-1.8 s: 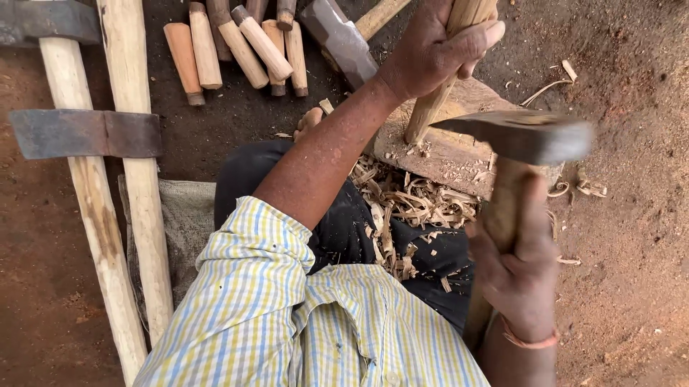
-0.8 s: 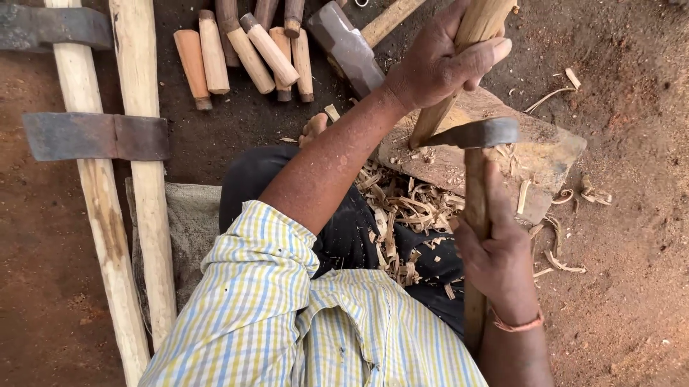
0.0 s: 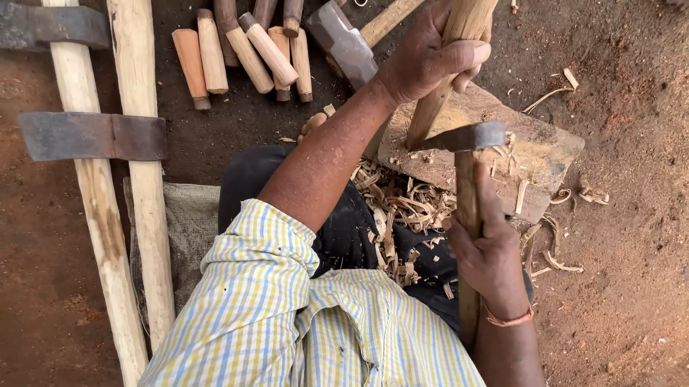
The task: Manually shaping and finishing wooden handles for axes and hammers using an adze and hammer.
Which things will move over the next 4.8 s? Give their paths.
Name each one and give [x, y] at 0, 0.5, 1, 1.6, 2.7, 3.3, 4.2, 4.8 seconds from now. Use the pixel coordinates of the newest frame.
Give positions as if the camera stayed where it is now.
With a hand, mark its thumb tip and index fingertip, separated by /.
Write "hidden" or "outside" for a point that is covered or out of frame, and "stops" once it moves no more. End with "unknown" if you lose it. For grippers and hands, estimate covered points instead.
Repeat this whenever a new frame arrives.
steel adze with wooden handle: [467, 185] [501, 185] [522, 190] [511, 192] [501, 187] [479, 197] [467, 191] [495, 197]
tapered wooden handle blank: [448, 67] [449, 63] [454, 70] [462, 64] [463, 63] [471, 20] [445, 68] [439, 69]
left hand: [486, 45]/[488, 35] [489, 33]/[494, 27] [503, 47]/[500, 19] [517, 50]/outside [512, 39]/[500, 20] [515, 22]/outside [494, 42]/[486, 31] [488, 36]/[483, 36]
right hand: [457, 221]/[488, 164] [465, 231]/[503, 168] [475, 235]/[515, 181] [494, 232]/[566, 185] [467, 229]/[503, 171] [449, 231]/[487, 175] [453, 226]/[488, 164] [461, 228]/[506, 169]

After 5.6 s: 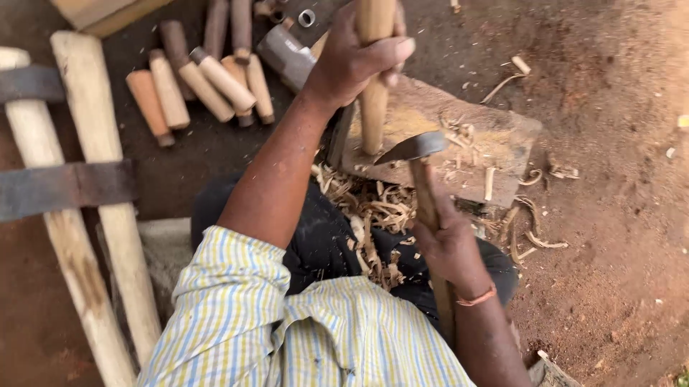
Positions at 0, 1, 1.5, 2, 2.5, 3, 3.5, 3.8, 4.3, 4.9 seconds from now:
steel adze with wooden handle: [424, 191] [420, 192] [416, 188] [420, 189] [406, 182] [417, 183] [412, 194] [418, 191] [414, 179] [415, 181]
tapered wooden handle blank: [375, 65] [382, 71] [374, 78] [370, 78] [370, 73] [362, 80] [363, 72] [367, 75] [367, 74] [366, 42]
left hand: [404, 52]/[397, 45] [380, 22]/[414, 33] [402, 37]/[412, 45] [399, 37]/[397, 58] [396, 39]/[395, 51] [383, 42]/[385, 48] [377, 17]/[386, 33] [391, 29]/[393, 37] [397, 44]/[376, 62] [395, 51]/[389, 45]
right hand: [415, 223]/[437, 167] [609, 240]/[600, 184] [411, 224]/[433, 165] [412, 223]/[432, 166] [405, 222]/[423, 162] [409, 222]/[425, 163] [411, 226]/[426, 174] [417, 226]/[441, 169] [413, 221]/[431, 161] [409, 218]/[428, 157]

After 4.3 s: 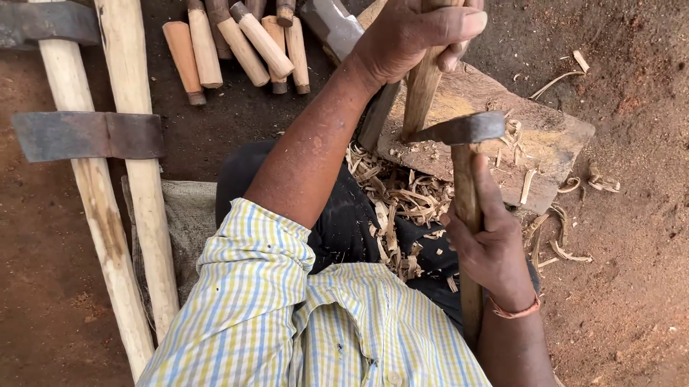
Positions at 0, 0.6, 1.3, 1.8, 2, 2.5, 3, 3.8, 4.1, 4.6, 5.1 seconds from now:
steel adze with wooden handle: [465, 181] [462, 181] [453, 191] [452, 191] [455, 186] [478, 190] [459, 177] [485, 192] [495, 182] [500, 192] [468, 175]
tapered wooden handle blank: [431, 56] [440, 19] [434, 14] [432, 6] [429, 29] [428, 43] [435, 47] [438, 45] [435, 46] [442, 43] [447, 38]
left hand: [473, 25]/[442, 44] [474, 33]/[465, 25] outside outside outside outside/[461, 8] [463, 3]/[472, 18] outside/[473, 21] outside/[463, 18] outside/[465, 21] outside/[481, 4]
right hand: [450, 223]/[486, 163] [445, 218]/[478, 157] [433, 221]/[466, 168] [430, 221]/[464, 170] [433, 219]/[468, 167] [450, 221]/[494, 165] [450, 216]/[485, 158] [457, 221]/[502, 162] [462, 216]/[506, 158] [467, 216]/[517, 162] [467, 211]/[503, 155]

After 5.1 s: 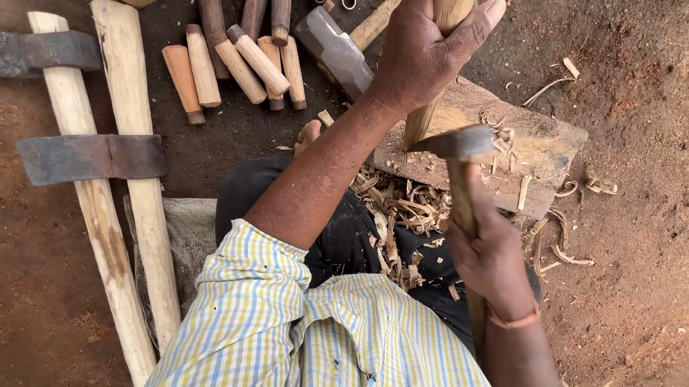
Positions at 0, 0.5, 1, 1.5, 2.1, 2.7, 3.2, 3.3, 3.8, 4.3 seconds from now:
steel adze with wooden handle: [463, 193] [469, 200] [489, 199] [476, 205] [479, 193] [474, 202] [458, 192] [474, 191] [480, 200] [450, 190]
tapered wooden handle blank: [437, 62] [434, 74] [434, 71] [439, 70] [439, 73] [434, 72] [430, 72] [431, 75] [429, 74] [428, 66]
left hand: [491, 14]/[468, 29] [482, 22]/[461, 41] [479, 32]/[469, 43] [486, 35]/[478, 42] [488, 24]/[473, 31] [489, 18]/[463, 54] [479, 12]/[457, 47] [477, 12]/[455, 47] [479, 11]/[457, 45] [482, 6]/[458, 40]
right hand: [465, 226]/[496, 174] [457, 228]/[487, 171] [461, 228]/[498, 171] [458, 227]/[495, 176] [457, 225]/[485, 166] [458, 225]/[492, 175] [451, 225]/[478, 173] [457, 225]/[483, 168] [462, 226]/[489, 172] [452, 219]/[470, 166]

